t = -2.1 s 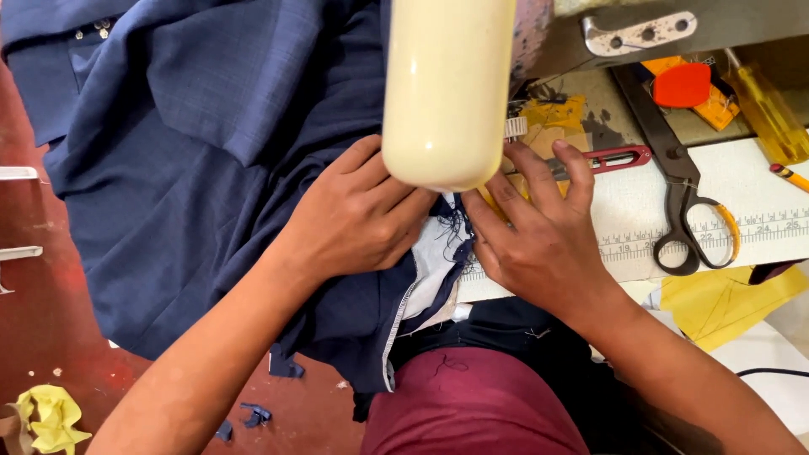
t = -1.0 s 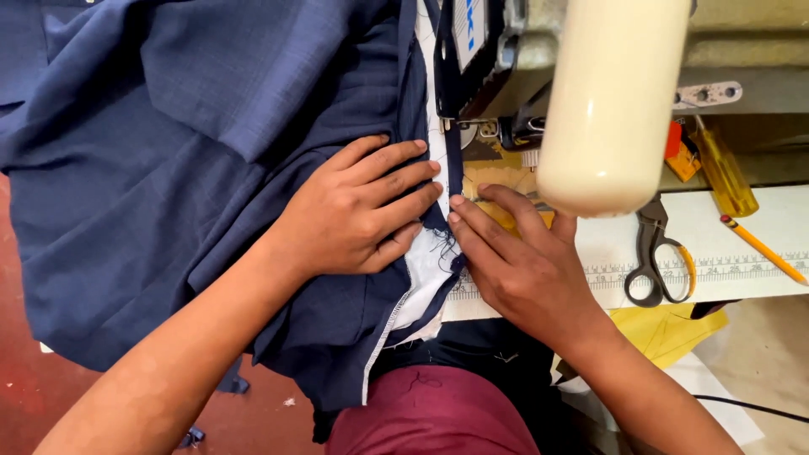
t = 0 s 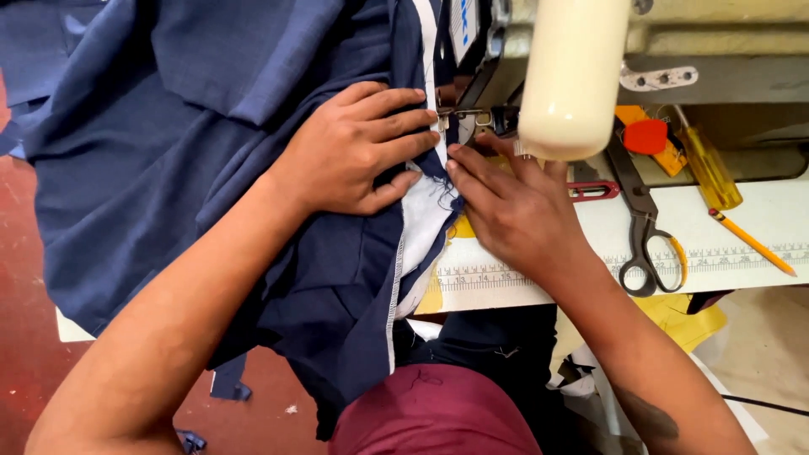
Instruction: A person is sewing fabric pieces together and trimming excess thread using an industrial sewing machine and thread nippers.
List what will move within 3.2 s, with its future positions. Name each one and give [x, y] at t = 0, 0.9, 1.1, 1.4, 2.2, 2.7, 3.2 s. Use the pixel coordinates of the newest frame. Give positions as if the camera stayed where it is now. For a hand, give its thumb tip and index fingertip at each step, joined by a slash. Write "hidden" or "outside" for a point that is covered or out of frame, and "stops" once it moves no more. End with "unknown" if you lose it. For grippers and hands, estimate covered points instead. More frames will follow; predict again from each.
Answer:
left hand: [421, 170]/[439, 136] [437, 174]/[456, 157] [433, 177]/[437, 166] [428, 182]/[440, 168] [425, 185]/[445, 166] [422, 195]/[438, 169] [416, 168]/[437, 141]
right hand: [469, 187]/[451, 167] [473, 202]/[455, 184] [470, 208]/[460, 187] [473, 207]/[453, 169] [472, 214]/[455, 174] [465, 212]/[453, 177] [459, 202]/[452, 148]

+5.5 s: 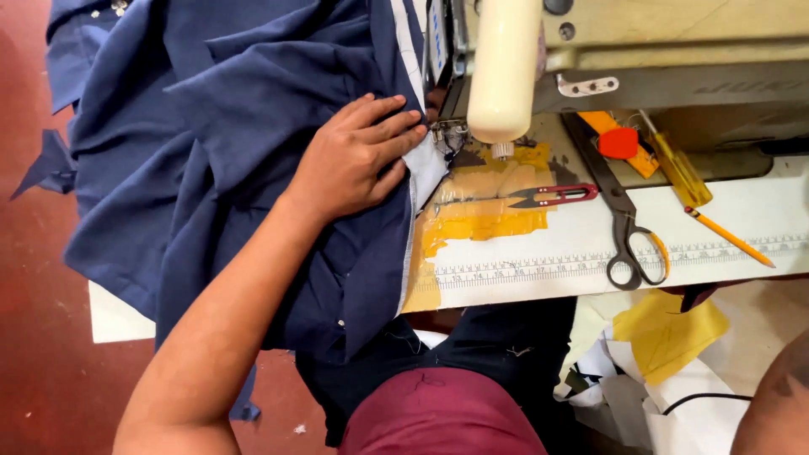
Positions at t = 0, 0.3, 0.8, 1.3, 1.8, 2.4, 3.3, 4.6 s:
navy blue trousers with white lining: [247, 164] [239, 191] [232, 229] [232, 220] [231, 224] [224, 235] [226, 248] [218, 260]
red-handled thread nippers: [552, 196] [552, 196] [503, 197] [452, 198] [442, 212] [428, 224] [418, 263] [417, 274]
left hand: [406, 155]/[426, 132] [382, 249]/[399, 217] [436, 295]/[398, 275] [380, 282]/[369, 277] [329, 272]/[327, 273] [328, 281]/[331, 269] [366, 292]/[368, 279] [378, 289]/[386, 296]

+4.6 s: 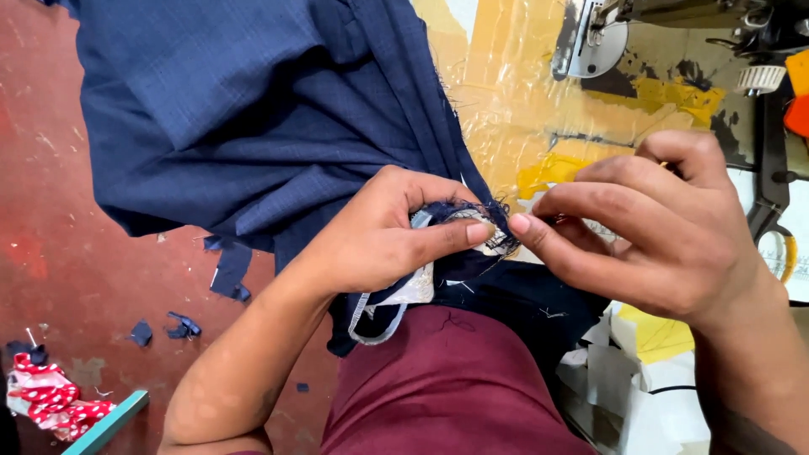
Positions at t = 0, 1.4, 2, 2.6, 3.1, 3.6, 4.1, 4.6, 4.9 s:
navy blue trousers with white lining: [284, 133] [302, 120] [300, 125] [304, 121] [306, 120] [301, 119] [307, 124] [296, 128] [296, 134]
red-handled thread nippers: [575, 227] [540, 241] [536, 249] [531, 247] [539, 238] [571, 215] [544, 242] [537, 243] [550, 240]
left hand: [492, 228]/[491, 238] [492, 224]/[490, 232] [492, 224]/[491, 234] [493, 227]/[491, 236] [490, 218]/[495, 231] [490, 247]/[488, 227] [495, 248]/[476, 230] [497, 254]/[471, 227] [490, 249]/[471, 231]
right hand: [517, 210]/[543, 233] [524, 252]/[527, 222] [512, 258]/[514, 226] [513, 253]/[515, 237] [495, 244]/[507, 211] [559, 217]/[573, 193] [519, 229]/[533, 236] [501, 230]/[518, 242] [529, 221]/[519, 226]

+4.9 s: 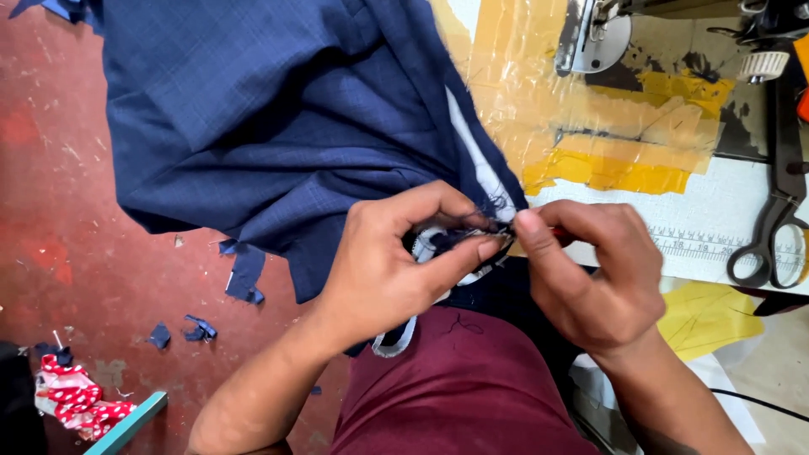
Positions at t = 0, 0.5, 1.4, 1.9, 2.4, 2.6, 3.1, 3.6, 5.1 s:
navy blue trousers with white lining: [303, 133] [312, 135] [320, 128] [330, 126] [334, 128] [342, 127] [341, 126] [318, 121] [275, 136]
red-handled thread nippers: [554, 233] [553, 226] [551, 213] [547, 233] [525, 236] [587, 222] [604, 221] [577, 220] [561, 220]
left hand: [494, 242]/[475, 225] [459, 208]/[452, 210] [470, 270]/[443, 213] [435, 203]/[432, 220] [452, 230]/[446, 232] [384, 223]/[393, 246] [506, 231]/[498, 214] [492, 252]/[477, 218] [478, 251]/[485, 243]
right hand: [533, 215]/[523, 219] [547, 218]/[551, 209] [524, 218]/[547, 175] [523, 240]/[539, 209] [507, 243]/[517, 213] [563, 229]/[595, 195] [544, 210]/[530, 180] [505, 220]/[504, 218] [526, 197]/[530, 210]

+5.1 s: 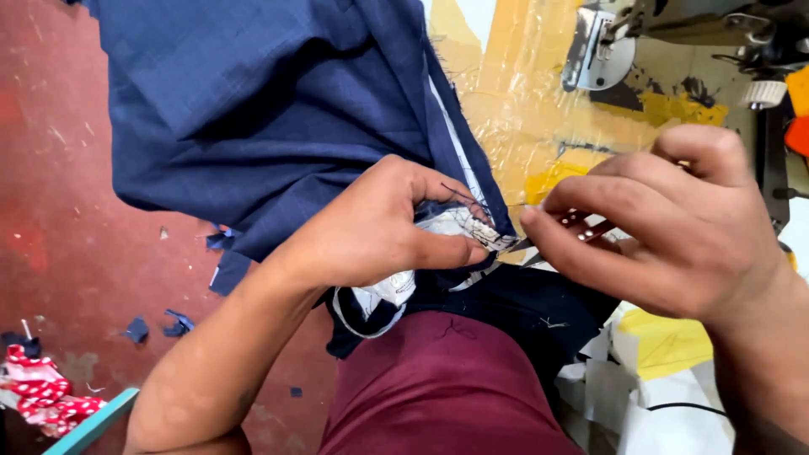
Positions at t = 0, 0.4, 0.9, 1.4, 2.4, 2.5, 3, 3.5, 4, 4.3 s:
navy blue trousers with white lining: [297, 126] [286, 139] [266, 150] [263, 155] [261, 161] [261, 161] [267, 154] [325, 169] [322, 172] [323, 176]
red-handled thread nippers: [569, 227] [551, 216] [529, 227] [517, 236] hidden hidden hidden [577, 298] [554, 295] [546, 316]
left hand: [484, 254]/[490, 247] [478, 259]/[461, 253] [469, 262]/[470, 254] [466, 264]/[460, 260] [461, 271]/[444, 267] [462, 271]/[442, 267] [463, 257]/[474, 236] [508, 367]/[519, 294] [480, 274]/[477, 257] [493, 263]/[475, 268]
right hand: [535, 203]/[539, 216] [503, 195]/[501, 191] [517, 208]/[494, 224] [500, 208]/[488, 231] [498, 239]/[495, 231] [500, 243]/[497, 231] [513, 235]/[509, 200] [517, 322]/[530, 265] [527, 290]/[523, 279] [491, 306]/[536, 265]

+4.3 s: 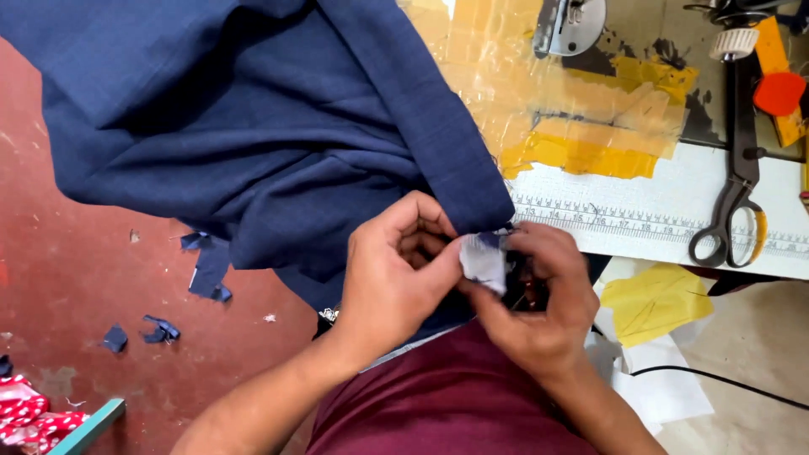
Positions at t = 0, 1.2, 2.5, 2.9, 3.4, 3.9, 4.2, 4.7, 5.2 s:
navy blue trousers with white lining: [284, 152] [288, 140] [260, 202] [270, 219] [285, 210] [295, 218] [300, 223] [297, 219] [305, 218]
red-handled thread nippers: [531, 288] [560, 280] [699, 132] stops
left hand: [474, 237]/[455, 243] [434, 188]/[419, 196] [419, 201]/[408, 130] [437, 244]/[438, 222] [465, 251]/[449, 253] [425, 261]/[434, 238] [446, 247]/[432, 236] [455, 267]/[441, 243] [491, 279]/[436, 251]
right hand: [474, 282]/[518, 237] [523, 271]/[522, 260] [481, 203]/[480, 197] [489, 231]/[484, 221] [478, 253]/[481, 243] [500, 296]/[481, 245] [471, 251]/[461, 229] [468, 249]/[468, 243] [450, 269]/[466, 254]

